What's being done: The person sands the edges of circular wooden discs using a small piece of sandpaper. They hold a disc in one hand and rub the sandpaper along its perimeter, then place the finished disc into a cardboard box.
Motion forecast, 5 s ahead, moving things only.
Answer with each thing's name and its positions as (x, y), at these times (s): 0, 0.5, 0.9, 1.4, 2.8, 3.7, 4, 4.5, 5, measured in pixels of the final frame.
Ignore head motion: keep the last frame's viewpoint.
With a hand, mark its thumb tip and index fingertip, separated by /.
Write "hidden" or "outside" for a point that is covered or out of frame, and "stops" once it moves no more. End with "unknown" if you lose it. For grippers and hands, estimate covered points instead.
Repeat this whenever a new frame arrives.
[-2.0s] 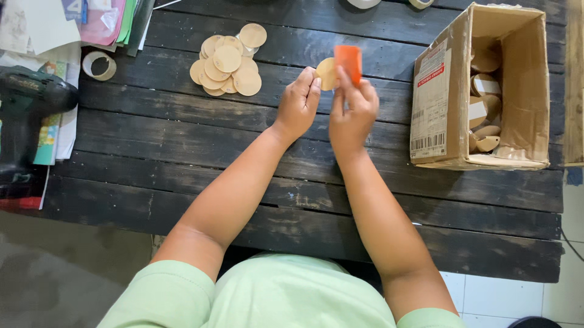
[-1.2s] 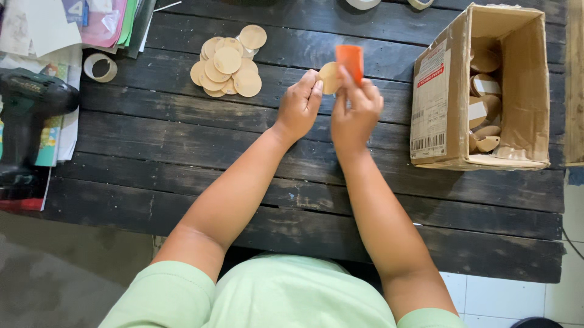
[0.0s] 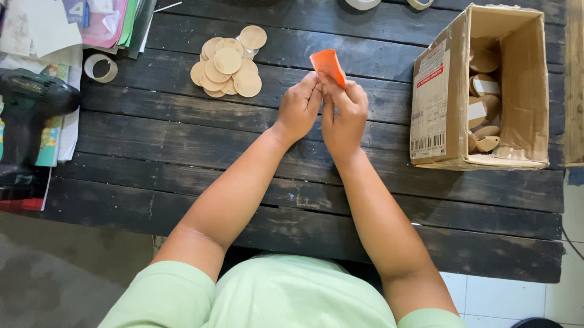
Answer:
orange sandpaper: (328, 66) (329, 65) (359, 57) (350, 58) (338, 66) (330, 70) (350, 64) (350, 62) (345, 64)
wooden disc with narrow white strip: hidden hidden (338, 85) (337, 85) (323, 71) (316, 69) (330, 71) (332, 75) (330, 78)
right hand: (327, 87)/(319, 82) (331, 87)/(322, 81) (354, 82)/(347, 70) (350, 84)/(343, 80) (335, 91)/(328, 72) (324, 92)/(318, 75) (341, 86)/(339, 69) (344, 87)/(340, 66) (343, 88)/(335, 70)

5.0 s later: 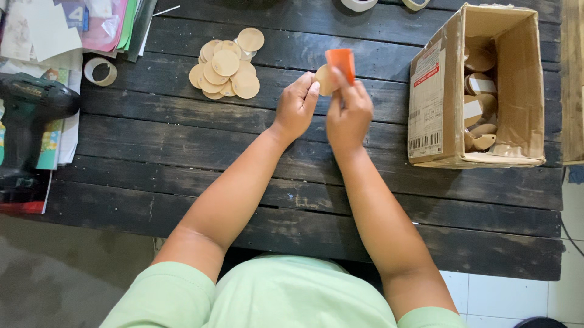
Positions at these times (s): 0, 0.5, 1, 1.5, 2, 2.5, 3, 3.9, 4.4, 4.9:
orange sandpaper: (341, 65) (345, 65) (350, 64) (339, 65) (326, 68) (325, 69) (350, 64) (328, 69) stops
right hand: (340, 89)/(331, 71) (342, 89)/(335, 69) (345, 87)/(339, 69) (337, 90)/(329, 73) (326, 92)/(316, 81) (326, 93)/(314, 81) (346, 84)/(341, 69) (329, 91)/(321, 78) stops

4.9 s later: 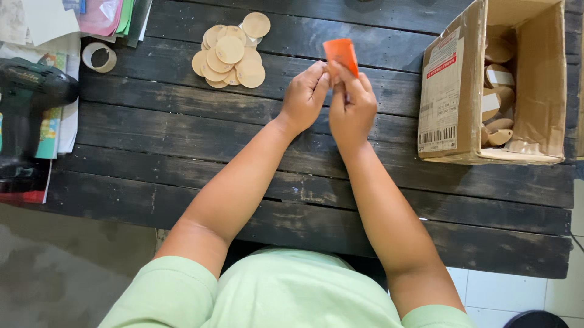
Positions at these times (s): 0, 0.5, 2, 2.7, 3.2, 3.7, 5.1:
orange sandpaper: (341, 56) (339, 54) (337, 57) (353, 53) (342, 58) stops
left hand: (327, 74)/(331, 82) (329, 74)/(331, 84) (326, 74)/(328, 84) (323, 72)/(320, 84) (320, 69)/(319, 82) stops
right hand: (341, 81)/(334, 65) (339, 78)/(329, 67) (338, 83)/(330, 66) (350, 79)/(346, 59) (341, 81)/(335, 66) (336, 81)/(327, 67) (337, 81)/(329, 70)

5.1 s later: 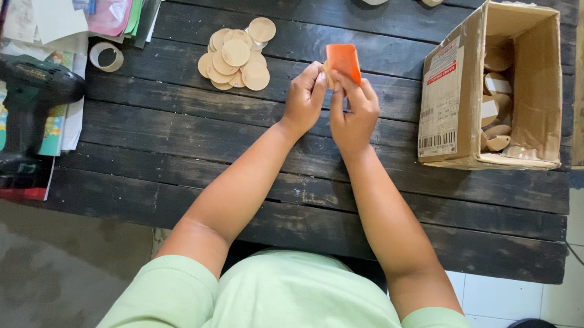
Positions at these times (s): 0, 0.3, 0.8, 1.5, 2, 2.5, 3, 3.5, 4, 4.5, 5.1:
orange sandpaper: (344, 62) (349, 64) (349, 63) (345, 62) (344, 62) (345, 66) (342, 68) (389, 53) (391, 59) (385, 57) (381, 54)
wooden disc with narrow white strip: (328, 73) (331, 71) (331, 74) hidden hidden hidden hidden (335, 74) (295, 49) (286, 53) (274, 57)
wooden disc with wide white strip: (488, 110) (488, 110) (488, 110) (488, 110) (488, 110) (488, 110) (488, 110) (488, 110) (488, 110) (488, 110) (473, 96)
left hand: (323, 74)/(319, 87) (326, 74)/(328, 88) (324, 75)/(324, 88) (330, 79)/(336, 86) (333, 80)/(334, 87) (327, 78)/(330, 87) (322, 74)/(327, 84) (321, 74)/(320, 88) (285, 55)/(287, 67) (232, 46)/(236, 64) (511, 120)/(536, 105)
right hand: (341, 85)/(334, 74) (336, 82)/(339, 72) (342, 80)/(341, 75) (340, 81)/(336, 77) (337, 82)/(334, 73) (334, 85)/(333, 74) (331, 87)/(328, 77) (362, 71)/(378, 56) (369, 71)/(383, 61) (374, 66)/(372, 59) (370, 68)/(370, 60)

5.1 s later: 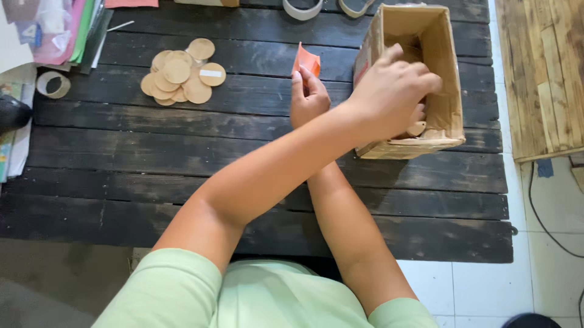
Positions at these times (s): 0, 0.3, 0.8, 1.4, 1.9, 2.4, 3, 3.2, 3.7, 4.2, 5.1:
orange sandpaper: (307, 62) (312, 60) (305, 47) (301, 53) (304, 52) (309, 50) (278, 60) (282, 60) (291, 60) stops
wooden disc with wide white strip: (378, 89) (367, 82) (348, 71) (278, 86) (286, 76) (273, 62) (270, 70) (273, 72) (278, 73) stops
left hand: (418, 107)/(434, 92) (398, 93)/(405, 99) (334, 70)/(333, 68) (279, 81)/(279, 83) (271, 75)/(272, 92) (263, 68)/(273, 83) (262, 72)/(278, 82) (266, 73)/(278, 88) stops
right hand: (298, 75)/(300, 69) (302, 72)/(301, 65) (306, 70)/(319, 51) (283, 83)/(295, 58) (293, 71)/(297, 55) (297, 64)/(304, 67) (274, 79)/(272, 75) (280, 81)/(277, 77) (287, 79)/(285, 76) stops

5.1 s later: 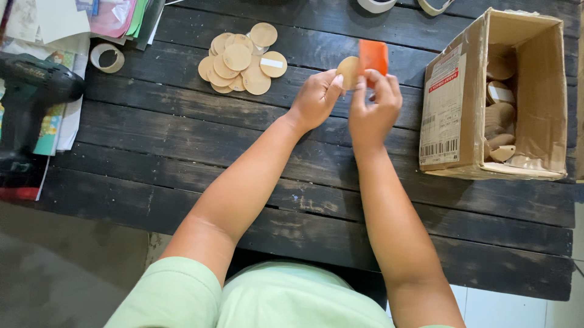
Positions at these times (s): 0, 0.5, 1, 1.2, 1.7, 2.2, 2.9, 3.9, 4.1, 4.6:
orange sandpaper: (373, 58) (374, 57) (374, 56) (353, 59) (354, 59) (354, 61) (372, 58) (366, 53) (347, 57) (365, 54)
right hand: (363, 79)/(362, 76) (364, 78)/(363, 74) (367, 76)/(364, 75) (351, 81)/(348, 80) (350, 81)/(348, 81) (353, 81)/(347, 82) (365, 78)/(362, 77) (365, 77)/(360, 73) (350, 80)/(344, 77) (361, 77)/(357, 73)

